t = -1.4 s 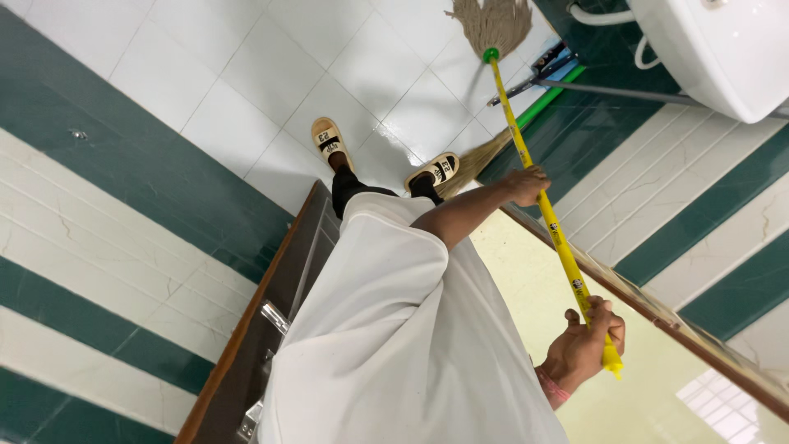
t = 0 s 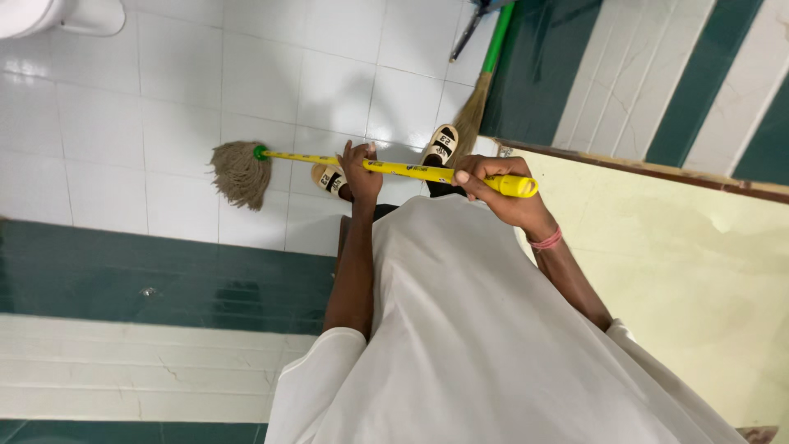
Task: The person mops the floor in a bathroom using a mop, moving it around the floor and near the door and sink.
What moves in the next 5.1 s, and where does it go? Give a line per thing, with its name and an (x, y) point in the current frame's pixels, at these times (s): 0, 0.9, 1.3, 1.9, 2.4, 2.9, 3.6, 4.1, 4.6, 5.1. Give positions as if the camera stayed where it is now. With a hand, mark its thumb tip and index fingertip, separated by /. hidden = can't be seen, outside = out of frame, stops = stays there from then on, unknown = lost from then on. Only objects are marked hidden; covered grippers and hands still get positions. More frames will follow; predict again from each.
yellow-handled string mop: (335, 162) (456, 110) (388, 133) (302, 208) (331, 154) (456, 127) (350, 169) (304, 212) (351, 138) (432, 142)
left hand: (373, 148)/(371, 154) (478, 143)/(479, 132) (423, 154)/(422, 150) (350, 192)/(347, 192) (389, 135)/(387, 147) (503, 141)/(492, 141) (393, 172)/(391, 162) (354, 182)/(350, 178) (418, 119)/(413, 123) (476, 153)/(471, 154)
right hand: (459, 175)/(476, 197) (644, 177)/(652, 190) (568, 179)/(577, 189) (401, 204)/(430, 216) (434, 225)/(477, 241) (598, 214)/(603, 246) (523, 179)/(527, 195) (407, 178)/(440, 194) (461, 228)/(504, 251) (626, 220)/(616, 251)

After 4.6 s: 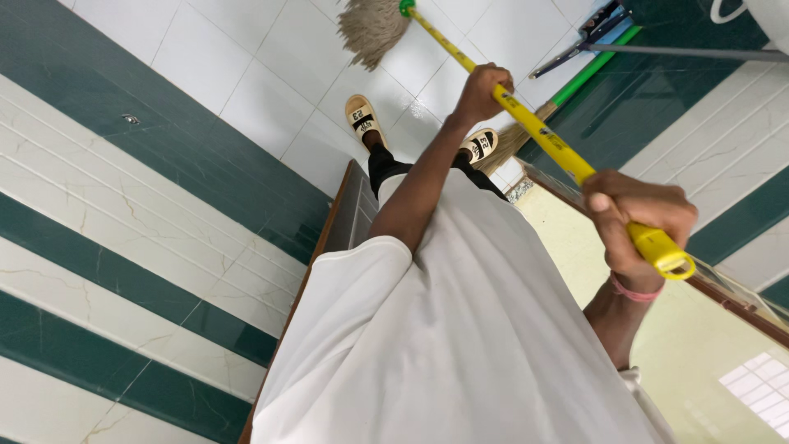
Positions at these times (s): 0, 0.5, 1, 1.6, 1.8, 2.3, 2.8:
yellow-handled string mop: (471, 67) (527, 121) (410, 92) (401, 82) (467, 67) (584, 101) (557, 119)
left hand: (513, 96)/(508, 96) (538, 160)/(534, 158) (438, 126)/(440, 118) (439, 101)/(437, 100) (491, 101)/(491, 99) (552, 156)/(558, 152) (545, 172)/(547, 162)
right hand: (598, 193)/(616, 238) (714, 271)/(677, 296) (593, 197)/(575, 218) (550, 161)/(566, 197) (623, 180)/(615, 219) (676, 262)/(644, 287) (759, 287)/(723, 302)

